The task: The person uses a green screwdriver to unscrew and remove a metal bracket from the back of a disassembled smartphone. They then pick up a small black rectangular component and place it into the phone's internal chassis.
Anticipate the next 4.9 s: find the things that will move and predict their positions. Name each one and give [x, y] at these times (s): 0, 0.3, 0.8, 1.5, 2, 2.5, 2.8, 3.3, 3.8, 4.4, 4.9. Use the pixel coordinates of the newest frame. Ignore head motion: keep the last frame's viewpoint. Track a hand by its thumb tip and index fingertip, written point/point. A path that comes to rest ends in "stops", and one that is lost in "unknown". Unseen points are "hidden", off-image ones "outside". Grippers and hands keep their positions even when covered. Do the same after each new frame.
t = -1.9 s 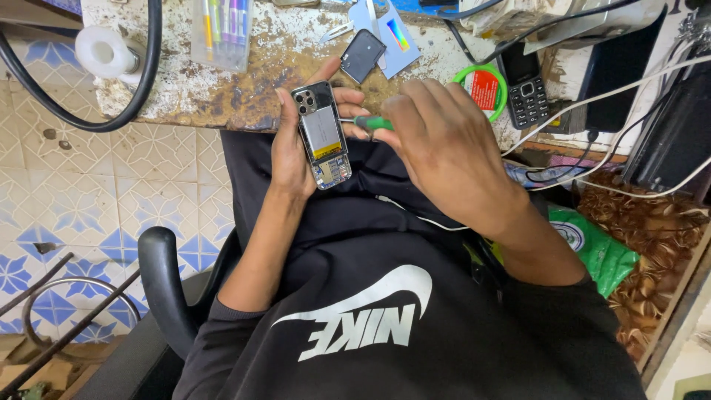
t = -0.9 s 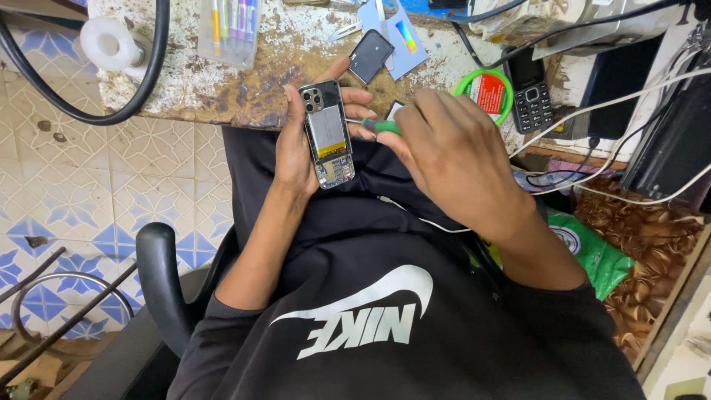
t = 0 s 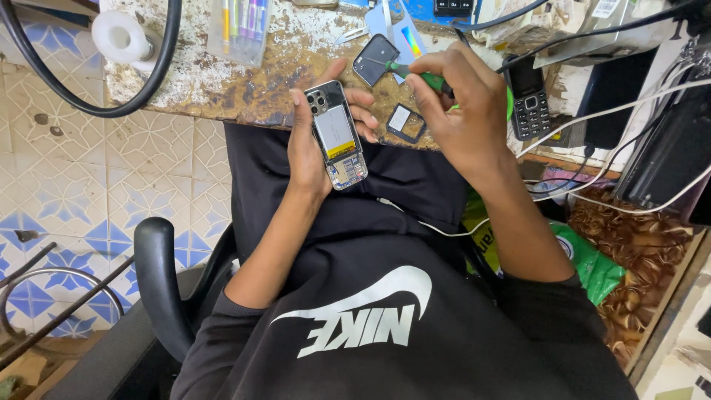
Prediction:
green screwdriver: [420, 76] [403, 94] [408, 105] [379, 129] [380, 129] [380, 132] [382, 132] [360, 143] [361, 148] [365, 138] [361, 141]
left hand: [296, 93]/[345, 60] [290, 107]/[336, 75] [281, 105]/[337, 75] [287, 97]/[346, 68] [287, 96]/[348, 68] [287, 96]/[347, 68] [289, 97]/[346, 67] [295, 99]/[343, 59] [287, 101]/[338, 57] stops
right hand: [411, 76]/[413, 73] [394, 92]/[394, 86] [418, 105]/[420, 101] [396, 120]/[397, 125] [392, 123]/[395, 125] [395, 125]/[398, 127] [396, 124]/[401, 128] [370, 156]/[367, 150] [364, 158]/[369, 140] [347, 150]/[400, 150] [371, 148]/[373, 136]

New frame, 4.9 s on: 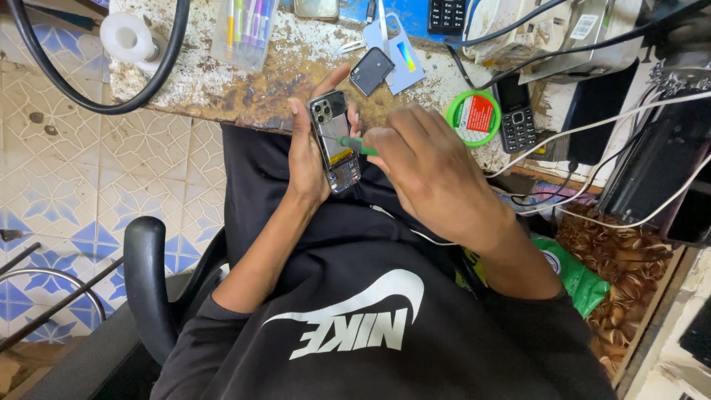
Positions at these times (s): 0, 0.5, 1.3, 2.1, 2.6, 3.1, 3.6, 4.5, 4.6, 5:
green screwdriver: [362, 146] [369, 143] [383, 132] [416, 84] [420, 92] [420, 99] stops
left hand: [294, 100]/[348, 67] [295, 101]/[348, 69] [329, 103]/[351, 74] [344, 103]/[356, 75] [333, 101]/[358, 72] [324, 101]/[360, 74] stops
right hand: [371, 153]/[374, 142] [352, 153]/[401, 156] [376, 136]/[385, 113] [407, 76]/[414, 81] [419, 89]/[421, 87] [414, 96]/[419, 96] [415, 96]/[419, 98] stops

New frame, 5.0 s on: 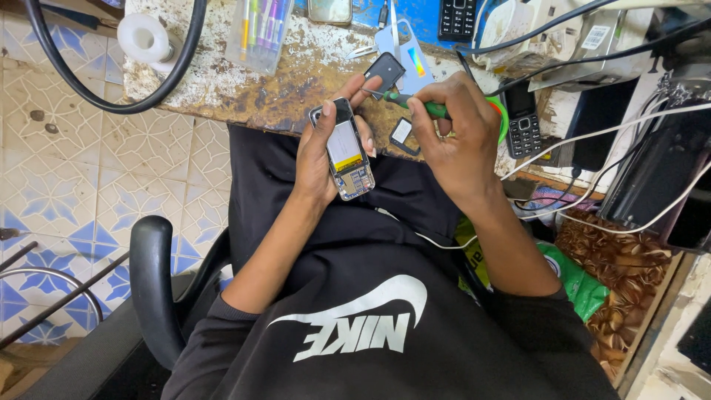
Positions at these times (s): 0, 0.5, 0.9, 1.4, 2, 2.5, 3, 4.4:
green screwdriver: [418, 103] [420, 108] [428, 128] [408, 140] [381, 151] [380, 152] [383, 144] [390, 136]
left hand: [330, 103]/[363, 77] [296, 105]/[341, 59] [293, 105]/[362, 78] [299, 108]/[366, 81] [304, 112]/[369, 84] [307, 115]/[369, 84] [301, 110]/[373, 81] [326, 110]/[381, 87]
right hand: [414, 100]/[417, 103] [415, 110]/[419, 105] [428, 132]/[438, 129] [409, 140]/[420, 138] [380, 148]/[380, 142] [379, 152]/[380, 147] [388, 152]/[396, 138] [389, 147]/[419, 140]

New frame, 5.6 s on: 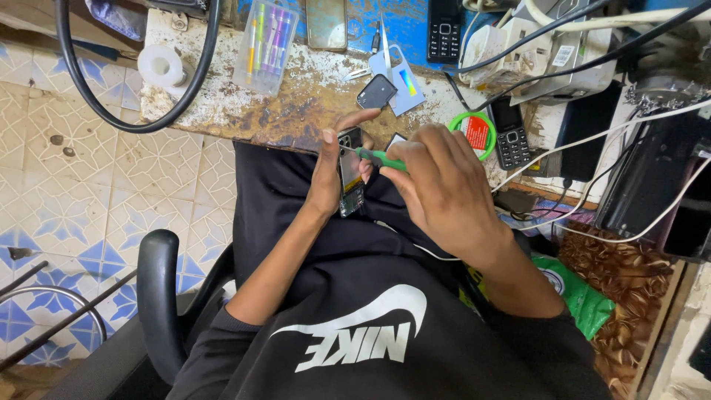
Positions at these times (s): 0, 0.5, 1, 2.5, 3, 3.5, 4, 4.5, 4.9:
green screwdriver: [382, 160] [420, 113] [411, 114] [420, 117] [415, 122] [417, 119] [413, 119] [422, 114] [430, 115]
left hand: [329, 131]/[377, 112] [307, 123]/[357, 104] [307, 123]/[355, 103] [322, 122]/[361, 96] [318, 122]/[367, 99] [316, 122]/[361, 97] [306, 126]/[342, 94] [335, 126]/[352, 93] [360, 118]/[373, 87]
right hand: [382, 168]/[396, 155] [422, 111]/[424, 107] [403, 110]/[404, 107] [418, 113]/[416, 111] [409, 118]/[408, 114] [413, 114]/[412, 112] [407, 115]/[407, 113] [418, 111]/[417, 110] [424, 112]/[426, 109]

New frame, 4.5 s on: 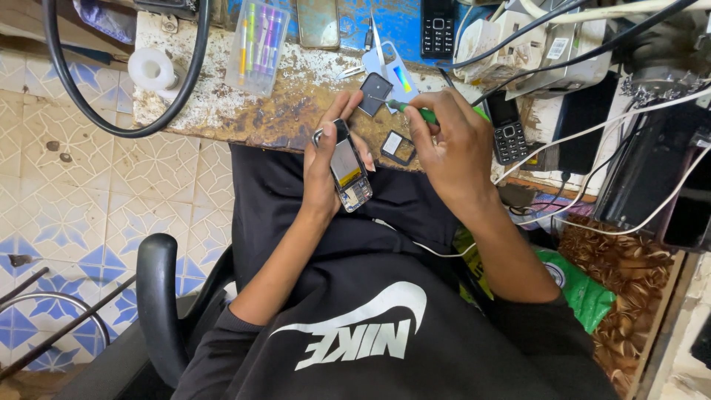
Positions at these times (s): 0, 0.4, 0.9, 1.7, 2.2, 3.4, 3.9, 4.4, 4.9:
opened smartphone with exposed battery: [344, 164] [354, 161] [357, 161] [356, 160] [355, 159] [325, 162] stops
green screwdriver: [414, 110] [422, 110] [423, 115] [427, 116] [432, 113] [419, 113] [419, 109] [421, 113] [411, 121]
left hand: [328, 124]/[344, 91] [352, 115]/[365, 84] [355, 114]/[375, 87] [341, 107]/[377, 87] [343, 108]/[375, 89] [308, 118]/[324, 93] [301, 119]/[324, 96] [303, 121]/[327, 101] [304, 126]/[325, 103]
right hand: [410, 107]/[409, 106] [416, 108]/[418, 105] [416, 111]/[417, 107] [421, 113]/[420, 109] [423, 112]/[424, 107] [412, 111]/[412, 108] [415, 112]/[416, 105] [418, 113]/[418, 110] [410, 121]/[404, 113]

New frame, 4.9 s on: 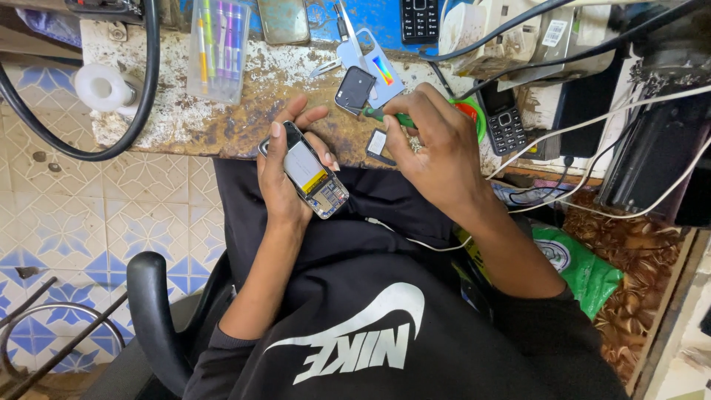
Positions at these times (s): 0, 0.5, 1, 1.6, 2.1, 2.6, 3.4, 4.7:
opened smartphone with exposed battery: [306, 169] [312, 170] [321, 169] stops
green screwdriver: [393, 118] [403, 114] [411, 118] [410, 117] [413, 117] [410, 115] [411, 113] [409, 119]
left hand: [278, 129]/[301, 100] [303, 125]/[327, 100] [314, 121]/[347, 93] [319, 124]/[351, 98] [319, 123]/[348, 95] [319, 123]/[347, 93] [321, 124]/[346, 92] [323, 127]/[349, 96]
right hand: [392, 117]/[384, 109] [397, 115]/[392, 109] [406, 117]/[400, 113] [407, 117]/[401, 114] [413, 115]/[407, 110] [412, 112]/[406, 106] [409, 113]/[404, 107] [406, 118]/[399, 111]

